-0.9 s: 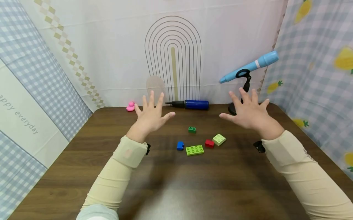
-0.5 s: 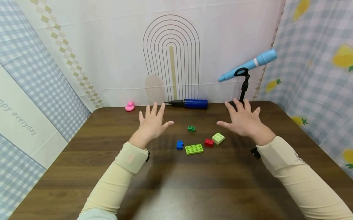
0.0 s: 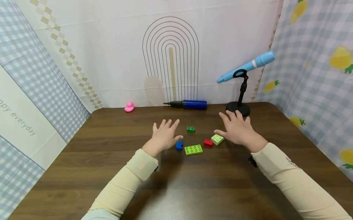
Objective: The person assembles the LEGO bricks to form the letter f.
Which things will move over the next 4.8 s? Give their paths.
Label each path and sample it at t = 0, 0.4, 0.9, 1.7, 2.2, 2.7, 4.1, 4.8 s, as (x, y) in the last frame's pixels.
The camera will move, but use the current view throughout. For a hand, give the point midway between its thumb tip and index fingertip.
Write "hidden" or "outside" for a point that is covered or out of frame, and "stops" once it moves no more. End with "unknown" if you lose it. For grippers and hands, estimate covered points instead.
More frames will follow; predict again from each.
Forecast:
small blue brick: (179, 145) (179, 145) (179, 145) (179, 145) (179, 145) (179, 145) (185, 148) (194, 150)
long lime green plate brick: (194, 150) (194, 150) (195, 150) (186, 157) (168, 155) (166, 152) hidden (161, 147)
left hand: (183, 127) (190, 136) (194, 147) (185, 155) (167, 153) (173, 146) (185, 147) (194, 152)
right hand: (218, 121) (213, 130) (209, 135) (209, 141) (209, 142) (208, 142) (205, 141) (204, 140)

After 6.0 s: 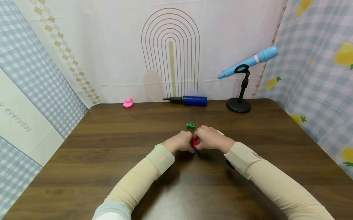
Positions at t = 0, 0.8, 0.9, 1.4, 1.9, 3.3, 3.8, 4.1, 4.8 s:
small blue brick: (195, 150) (195, 151) (195, 151) (195, 151) (193, 150) (171, 158) (176, 156) (186, 155) (193, 153)
small red brick: (195, 142) (194, 143) (194, 143) (194, 143) (191, 143) (169, 150) (175, 149) (184, 149) (193, 146)
long lime green plate brick: (159, 144) hidden hidden hidden hidden hidden (187, 146) (198, 148) (208, 148)
left hand: (194, 149) (195, 148) (195, 148) (195, 149) (192, 148) (168, 156) (175, 153) (183, 153) (192, 151)
right hand: (197, 145) (196, 146) (196, 146) (196, 146) (194, 142) (172, 146) (194, 147) (205, 149) (216, 150)

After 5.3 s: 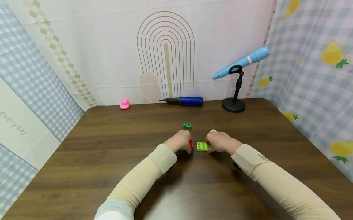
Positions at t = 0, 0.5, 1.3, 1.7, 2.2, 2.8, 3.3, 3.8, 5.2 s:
small blue brick: (192, 151) (193, 151) (192, 151) (192, 151) (192, 151) (193, 151) (192, 151) (191, 151) (179, 150)
long lime green plate brick: (204, 147) (202, 141) (195, 141) (193, 141) (193, 141) (194, 141) (194, 141) (194, 141) (183, 140)
left hand: (190, 149) (191, 148) (191, 148) (191, 148) (191, 148) (192, 147) (193, 146) (193, 146) (181, 144)
right hand: (209, 148) (206, 141) (197, 143) (194, 143) (194, 143) (196, 143) (196, 143) (195, 144) (196, 130)

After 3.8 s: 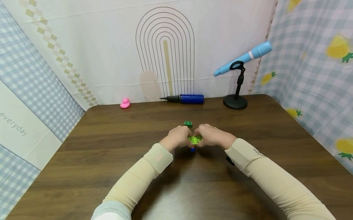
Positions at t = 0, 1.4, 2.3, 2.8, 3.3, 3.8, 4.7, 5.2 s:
small blue brick: (192, 150) (180, 149) (181, 149) (183, 149) (188, 150) stops
long lime green plate brick: (195, 140) (184, 139) (184, 139) (186, 139) (193, 141) (194, 141) stops
small dark green brick: (188, 124) (188, 124) (190, 127) (198, 131) (203, 130) (199, 128) (191, 134) (189, 137)
left hand: (194, 145) (182, 143) (182, 143) (184, 143) (190, 144) stops
right hand: (197, 142) (197, 128) (193, 126) (200, 133) (203, 131) (199, 130) (191, 137) (190, 138)

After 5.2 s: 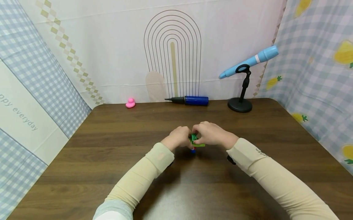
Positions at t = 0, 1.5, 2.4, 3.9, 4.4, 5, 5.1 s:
right hand: (194, 139) (194, 140) (194, 140) (193, 140) (206, 130) (219, 130) (220, 131)

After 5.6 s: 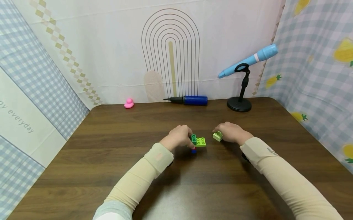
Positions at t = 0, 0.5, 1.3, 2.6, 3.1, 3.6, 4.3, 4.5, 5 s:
pale green square brick: (218, 136) (215, 135) (209, 132) (201, 132) (197, 134) stops
right hand: (220, 133) (217, 134) (208, 133) (201, 134) (197, 135) stops

